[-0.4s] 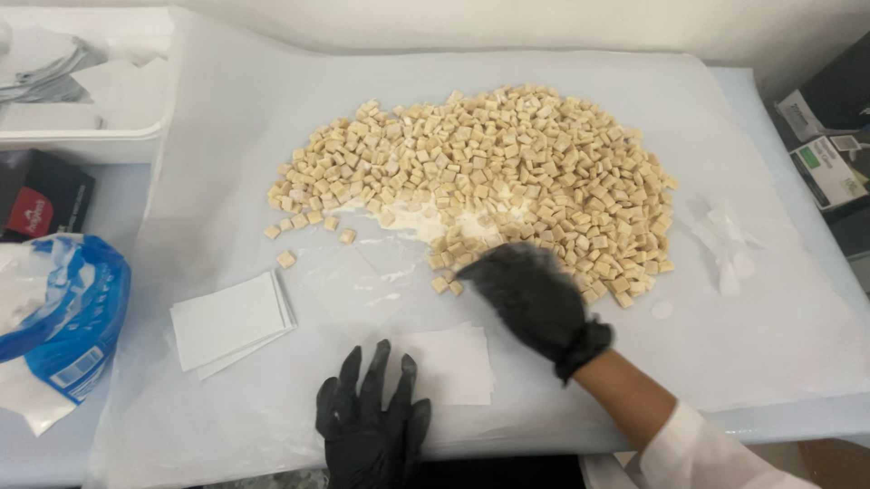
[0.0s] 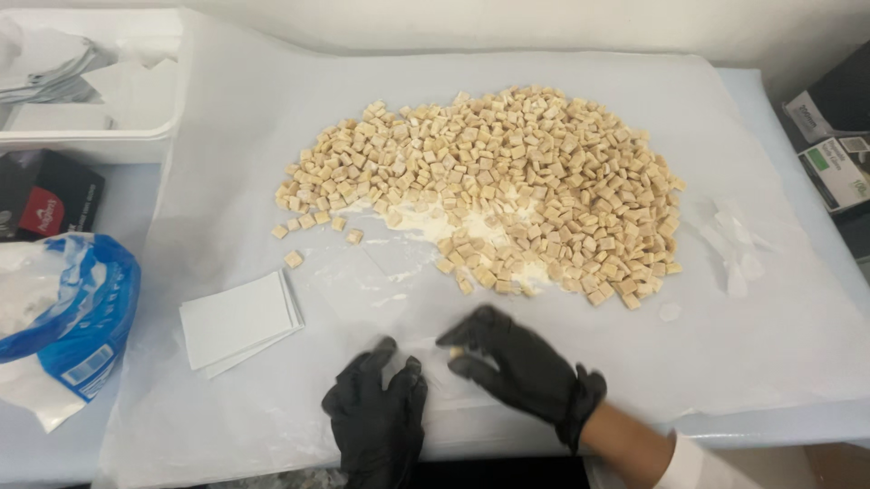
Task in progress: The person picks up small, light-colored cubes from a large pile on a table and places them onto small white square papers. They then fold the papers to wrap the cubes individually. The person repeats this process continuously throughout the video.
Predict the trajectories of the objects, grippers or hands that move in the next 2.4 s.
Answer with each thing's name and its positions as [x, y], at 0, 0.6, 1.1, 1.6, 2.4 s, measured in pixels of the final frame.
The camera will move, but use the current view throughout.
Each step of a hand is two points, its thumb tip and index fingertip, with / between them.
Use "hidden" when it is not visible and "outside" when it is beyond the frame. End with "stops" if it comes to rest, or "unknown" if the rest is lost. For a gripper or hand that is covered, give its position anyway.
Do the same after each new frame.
translucent white wrapping paper: [446, 372] [451, 372] [447, 345] [469, 317] [471, 379]
left hand: [418, 386]/[413, 361] [420, 376]/[424, 358] [432, 351]/[419, 337] [441, 339]/[452, 308] [449, 390]/[442, 365]
right hand: [454, 364]/[446, 342] [477, 352]/[463, 335] [466, 349]/[478, 338] [512, 318]/[503, 305] [481, 377]/[462, 361]

